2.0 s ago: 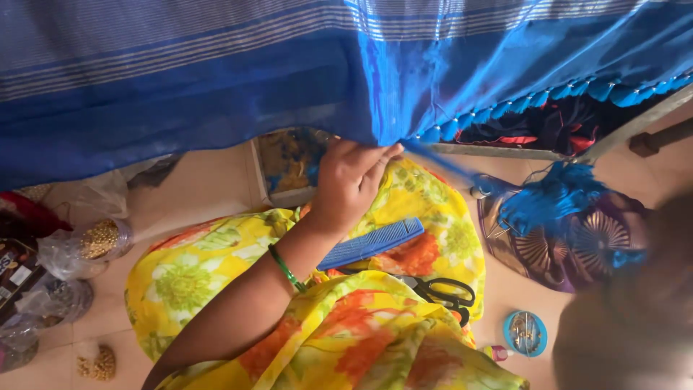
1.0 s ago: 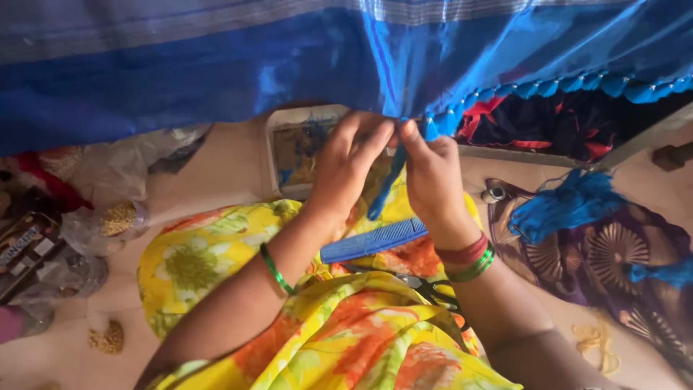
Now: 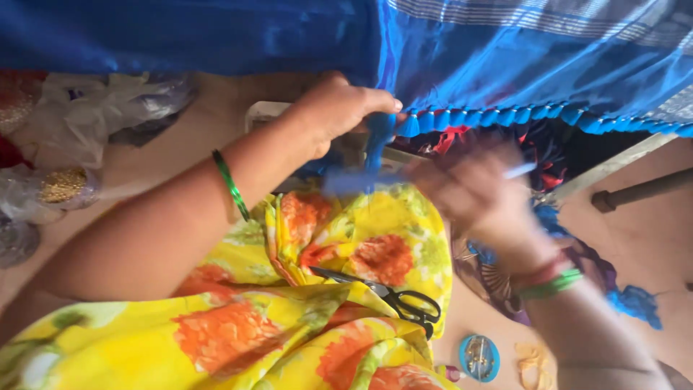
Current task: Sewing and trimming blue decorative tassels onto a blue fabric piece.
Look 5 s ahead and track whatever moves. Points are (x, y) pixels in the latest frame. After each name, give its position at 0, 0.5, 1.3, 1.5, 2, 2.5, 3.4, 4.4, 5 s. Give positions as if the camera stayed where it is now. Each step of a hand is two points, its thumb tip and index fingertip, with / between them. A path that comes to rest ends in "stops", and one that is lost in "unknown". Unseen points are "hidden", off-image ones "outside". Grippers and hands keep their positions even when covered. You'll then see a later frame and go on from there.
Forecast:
blue plastic comb: (417, 177) (446, 123) (436, 151) (406, 201) (344, 234) stops
blue tassel thread bundle: (377, 146) (353, 162) (362, 153) (368, 152) (366, 117) (375, 118) (352, 126) (353, 146) (351, 146)
blue striped fabric with tassels: (357, 43) (343, 28) (362, 31) (355, 20) outside outside outside (318, 5) (320, 6)
thin silver thread strand: hidden hidden hidden hidden hidden hidden hidden (340, 84) (361, 110)
left hand: (396, 103)/(392, 111) (388, 107)/(387, 123) (394, 101)/(392, 114) (394, 102)/(397, 116) (372, 123)/(378, 130) (374, 99)/(384, 104) (369, 90)/(373, 92) (355, 78)/(365, 84) (365, 96)/(376, 94)
right hand: (428, 186)/(412, 170) (452, 132)/(434, 113) (448, 157)/(421, 132) (408, 207)/(385, 190) (395, 81)/(377, 103) (375, 125)/(369, 126) outside (547, 139)/(538, 127) (361, 135)/(350, 84)

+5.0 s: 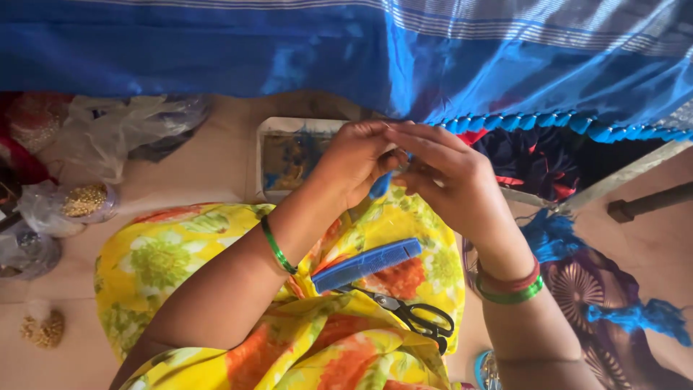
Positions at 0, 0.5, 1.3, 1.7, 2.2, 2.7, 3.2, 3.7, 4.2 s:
blue tassel thread bundle: (382, 182) (379, 171) (365, 123) (385, 129) (370, 127) (388, 120) (389, 129) (381, 152) (373, 174)
blue striped fabric with tassels: (357, 50) (377, 53) (339, 37) (346, 40) (342, 43) (322, 34) (360, 36) (354, 34) (362, 43)
thin silver thread strand: (396, 152) (409, 158) (409, 137) (409, 126) (401, 125) (408, 128) (415, 131) (406, 126) (398, 121)
left hand: (398, 134)/(408, 132) (412, 120)/(417, 128) (385, 113)/(387, 109) (402, 130)/(400, 125) (393, 128)/(389, 124) (388, 130)/(392, 114) (399, 134)/(402, 125) (393, 127)/(398, 113) (394, 130)/(386, 122)
right hand: (400, 179)/(393, 133) (422, 177)/(421, 166) (386, 84)/(385, 83) (421, 105)/(415, 87) (435, 148)/(416, 140) (394, 89)/(378, 82) (453, 149)/(435, 145) (403, 100)/(400, 100) (409, 119)/(407, 118)

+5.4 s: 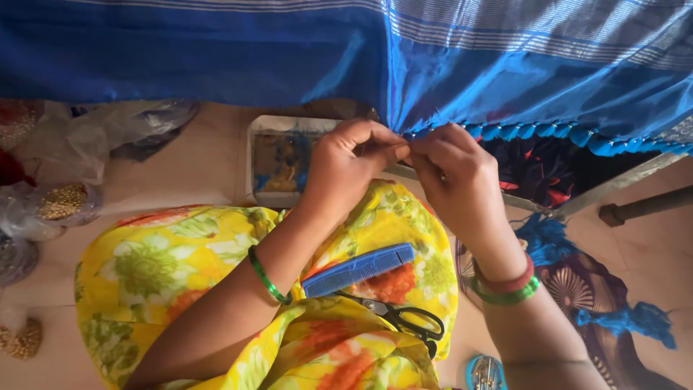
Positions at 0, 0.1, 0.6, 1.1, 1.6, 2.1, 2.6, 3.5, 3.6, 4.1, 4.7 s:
blue tassel thread bundle: hidden hidden (379, 185) (383, 172) (387, 156) (398, 186) stops
blue striped fabric with tassels: (357, 52) (363, 53) (391, 57) stops
thin silver thread strand: (409, 141) (412, 145) (384, 133) (384, 136) (395, 151) (405, 150) (400, 149) (404, 139) (401, 135) (411, 147) (416, 160)
left hand: (404, 152)/(399, 147) (401, 151)/(400, 143) (388, 148)/(385, 143) (382, 149)/(380, 146) (395, 186)/(397, 177) (389, 169)/(399, 147) (381, 139)/(375, 141) (401, 153)/(398, 154) (401, 152)/(395, 153) (405, 152)/(397, 149) (407, 161)/(405, 149)
right hand: (414, 154)/(412, 147) (425, 156)/(416, 151) (406, 151)/(390, 138) (397, 146)/(398, 135) (402, 166)/(403, 160) (418, 167)/(417, 160) (432, 165)/(411, 157) (417, 147)/(431, 125) (417, 145)/(416, 141) (428, 157)/(426, 144) (415, 171)/(424, 149)

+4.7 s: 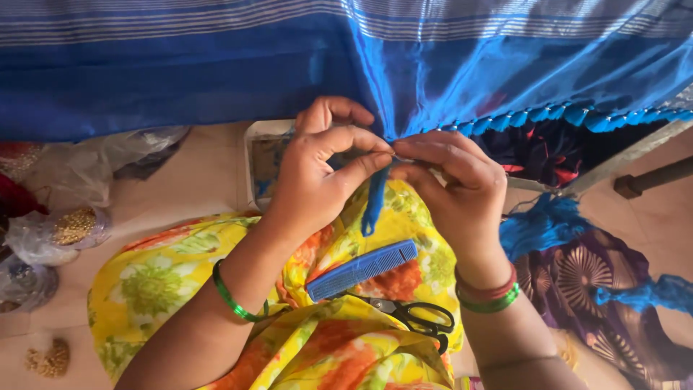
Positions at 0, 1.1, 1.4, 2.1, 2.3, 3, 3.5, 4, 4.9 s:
black-handled scissors: (400, 311) (400, 311) (389, 311) (443, 329) (467, 281) (470, 232) (501, 205) (451, 169) (443, 293)
blue tassel thread bundle: (376, 195) (377, 155) (361, 181) (371, 149) (361, 192) (350, 162) (362, 171) (353, 185) (332, 234)
thin silver thread strand: (397, 158) (378, 158) (370, 160) (365, 157) (363, 156) hidden hidden hidden hidden
left hand: (388, 160)/(384, 148) (374, 174)/(374, 167) (363, 170)/(358, 167) (358, 156)/(352, 160) (354, 156)/(350, 163) (348, 137)/(347, 128) (374, 146)/(380, 150) (364, 158)/(373, 162) (326, 238)/(330, 242)
right hand: (398, 169)/(404, 146) (382, 186)/(380, 182) (384, 288)/(386, 284) (461, 361)/(443, 339) (478, 324)/(467, 299) (477, 275)/(490, 262) (501, 252)/(507, 218) (466, 225)/(490, 186) (456, 322)/(445, 297)

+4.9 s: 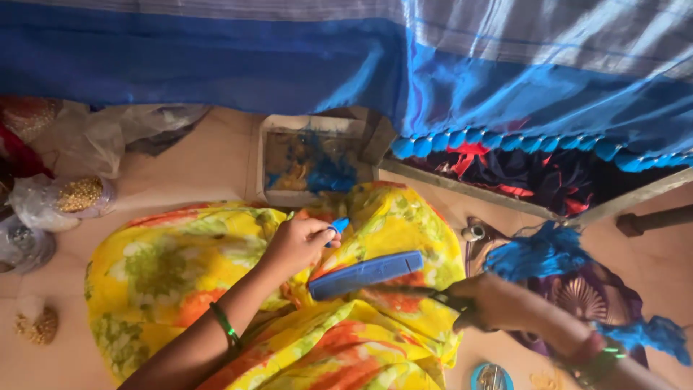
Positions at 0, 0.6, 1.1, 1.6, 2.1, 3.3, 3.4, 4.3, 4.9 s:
black-handled scissors: (446, 300) (395, 321) stops
blue tassel thread bundle: (337, 227) (328, 209) (338, 211) (351, 213) hidden (337, 221) (338, 223) (346, 206) (343, 208)
blue striped fabric with tassels: (357, 58) (357, 58) (337, 83) (362, 91) (360, 96) (349, 92) (348, 90) (362, 88) (345, 87)
left hand: (331, 232)/(335, 236) (326, 189)/(340, 194) (382, 170)/(374, 176) (346, 167)/(355, 160) (363, 187)/(369, 175) (359, 187)/(368, 180) (361, 185)/(362, 167) (361, 173)/(372, 165) (363, 160)/(381, 167)
right hand: (456, 329)/(447, 303) (346, 235)/(337, 230) (420, 176)/(434, 175) (388, 191)/(389, 177) (391, 195)/(385, 193) (372, 197)/(371, 188) (373, 192)/(374, 189) (361, 191)/(371, 188) (413, 140)/(428, 142)

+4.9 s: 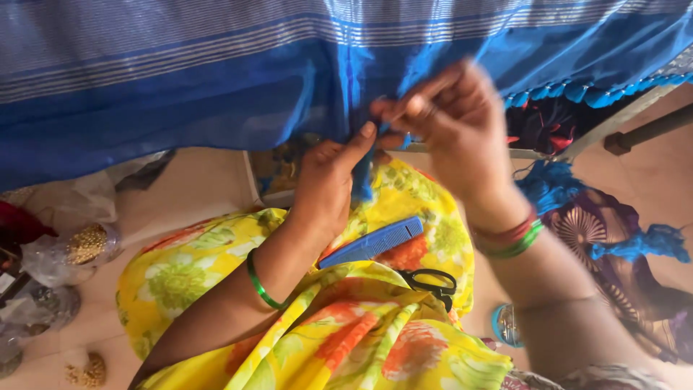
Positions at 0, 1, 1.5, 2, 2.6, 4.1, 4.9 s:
blue plastic comb: (371, 243) (371, 243) (371, 243) (370, 250) (455, 193) (401, 252) (351, 239)
blue tassel thread bundle: (363, 173) (363, 160) (351, 167) (338, 175) (342, 186) (366, 174) (360, 158)
blue striped fabric with tassels: (341, 70) (332, 70) (326, 70) (357, 70) (339, 91) (340, 78) (306, 23)
left hand: (370, 129)/(387, 133) (360, 151)/(374, 155) (363, 146)/(362, 135) (361, 138)/(365, 122) (373, 146)/(357, 157) (376, 148)/(378, 162) (365, 138)/(365, 144)
right hand: (413, 97)/(426, 97) (405, 185)/(383, 171) (372, 153)/(361, 147) (374, 271)/(361, 250) (442, 195)/(428, 183) (399, 269)/(384, 266) (369, 147)/(355, 150)

